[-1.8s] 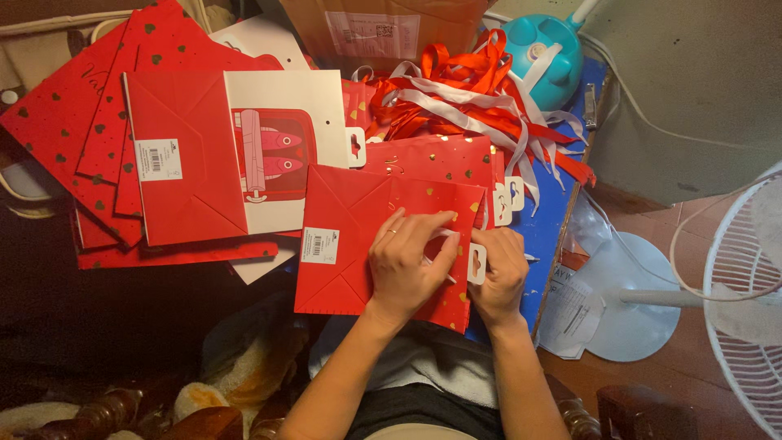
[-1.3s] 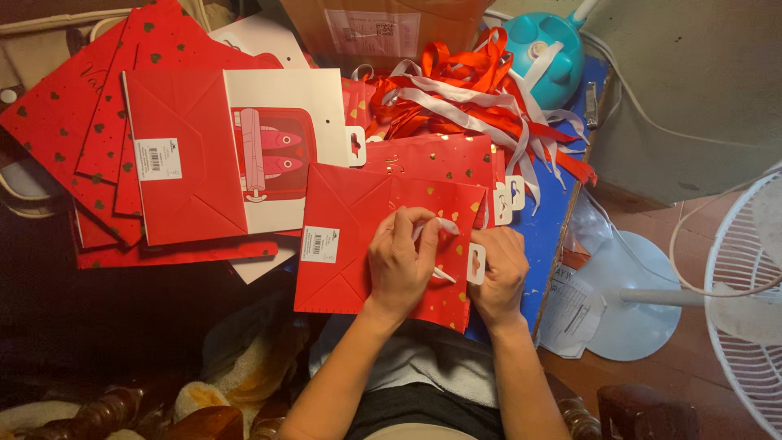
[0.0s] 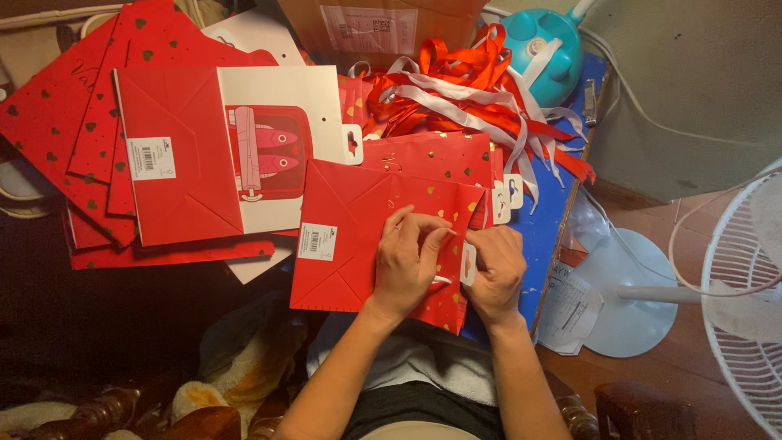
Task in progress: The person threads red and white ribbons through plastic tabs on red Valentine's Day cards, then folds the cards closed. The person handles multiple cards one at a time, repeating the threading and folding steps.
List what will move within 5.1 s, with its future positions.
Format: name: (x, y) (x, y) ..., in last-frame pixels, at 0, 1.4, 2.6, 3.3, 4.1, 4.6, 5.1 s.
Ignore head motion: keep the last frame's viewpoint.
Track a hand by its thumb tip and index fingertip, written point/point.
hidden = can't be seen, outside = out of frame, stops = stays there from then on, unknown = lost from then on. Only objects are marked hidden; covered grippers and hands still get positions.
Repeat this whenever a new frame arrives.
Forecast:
red gift bag with gold hearts and barcode label: (384, 244) (387, 244) (390, 244) (371, 228) stops
white ribbon handle: (428, 251) (420, 237) (376, 230) (366, 219) (367, 224) (351, 233) (429, 240)
left hand: (445, 230)/(439, 225) (444, 231)/(435, 221) (459, 295)/(458, 275) (450, 262)/(434, 254) (443, 259)/(437, 248) stops
right hand: (455, 249)/(463, 237) (460, 246)/(467, 236) (465, 248)/(477, 220) (455, 272)/(460, 252) (467, 247)/(470, 245) (449, 257)/(453, 243) (473, 249)/(484, 240)

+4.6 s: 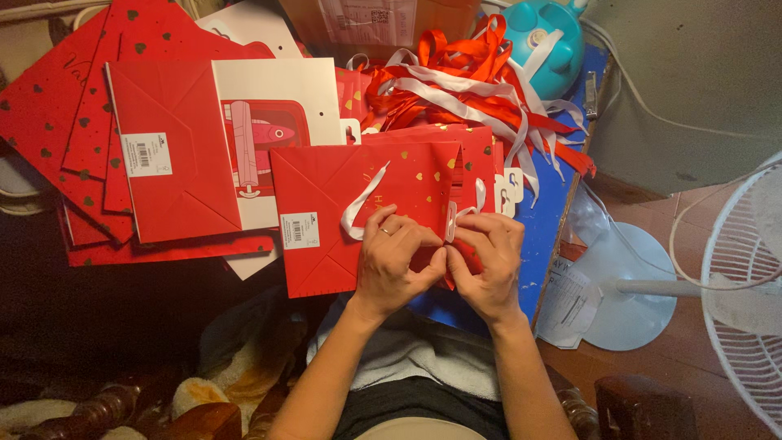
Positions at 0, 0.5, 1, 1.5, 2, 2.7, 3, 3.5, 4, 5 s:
white ribbon handle: (349, 224) (428, 230) (462, 225) (463, 233) (470, 235) (475, 233) (478, 233) (473, 238) (479, 246) (510, 76)
left hand: (441, 248)/(433, 240) (444, 249)/(435, 244) (443, 251)/(436, 246) (445, 252)/(437, 247) (446, 254)/(438, 247) (447, 254)/(439, 245) (447, 254)/(439, 245) (450, 255)/(440, 247) (440, 251)/(443, 242) (443, 303)/(452, 232)
right hand: (449, 248)/(453, 232) (472, 238)/(484, 230) (486, 234)/(497, 225) (461, 242)/(467, 237) (452, 252)/(456, 243) (453, 250)/(458, 242) (463, 248)/(471, 231) (456, 248)/(460, 242) (463, 253)/(463, 245) (515, 90)/(513, 77)

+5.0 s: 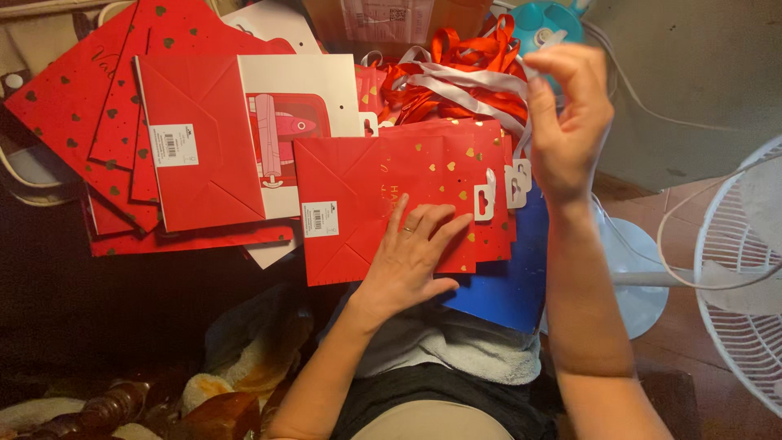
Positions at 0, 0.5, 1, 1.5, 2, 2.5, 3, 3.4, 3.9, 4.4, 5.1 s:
red gift bag with gold hearts and barcode label: (389, 208) (397, 195) (279, 115) (227, 89) (223, 96) stops
red Valentine's gift bag with dark gold hearts: (447, 131) (447, 131) (447, 131) (447, 131) (414, 197) (409, 205) (394, 219) stops
white ribbon handle: (492, 183) (492, 183) (492, 183) (492, 183) (492, 183) (492, 183) (457, 222) (443, 231) (431, 227) (441, 219) (436, 218)
left hand: (456, 287)/(465, 218) (455, 269)/(469, 258) (337, 212)/(316, 191) (311, 214)/(306, 200) (447, 240)/(450, 226) (441, 228)/(440, 215) (454, 212)/(447, 210) (438, 227)/(434, 228) (422, 221)/(422, 225) (455, 219)/(446, 202) (451, 209)/(451, 197)
right hand: (530, 80)/(528, 68) (479, 220)/(478, 178) (348, 197)/(350, 131) (306, 184)/(283, 132) (491, 195)/(506, 167) (500, 207)/(512, 190) (481, 218)/(475, 202) (447, 222)/(453, 212) (480, 224)/(477, 223) (468, 216)/(467, 201) (466, 215)/(464, 206)

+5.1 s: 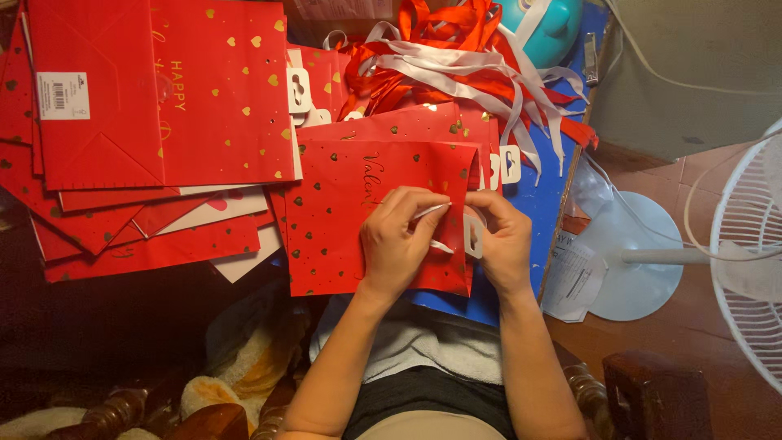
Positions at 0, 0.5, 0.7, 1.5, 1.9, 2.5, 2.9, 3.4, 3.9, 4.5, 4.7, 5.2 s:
white ribbon handle: (420, 220) (426, 212) (430, 237) (432, 220) (413, 198) (423, 215) (427, 213) (418, 209) (417, 208) (414, 188) (430, 201) (434, 201)
left hand: (439, 207)/(438, 194) (447, 213)/(440, 182) (450, 211)/(448, 194) (455, 213)/(448, 193) (447, 209)/(415, 172) (438, 205)/(429, 206) (448, 209)/(442, 194) (446, 207)/(443, 204) (456, 213)/(453, 194) (448, 239)/(447, 216) (463, 255)/(451, 244) (461, 250)/(447, 248)
right hand: (459, 210)/(457, 199) (469, 206)/(462, 203) (472, 205)/(462, 205) (469, 211)/(465, 207) (462, 219)/(459, 210) (464, 224)/(464, 214) (470, 214)/(469, 207) (467, 209)/(469, 207) (470, 208)/(473, 208) (477, 207)/(476, 194) (482, 199)/(476, 193) (480, 262)/(480, 230)

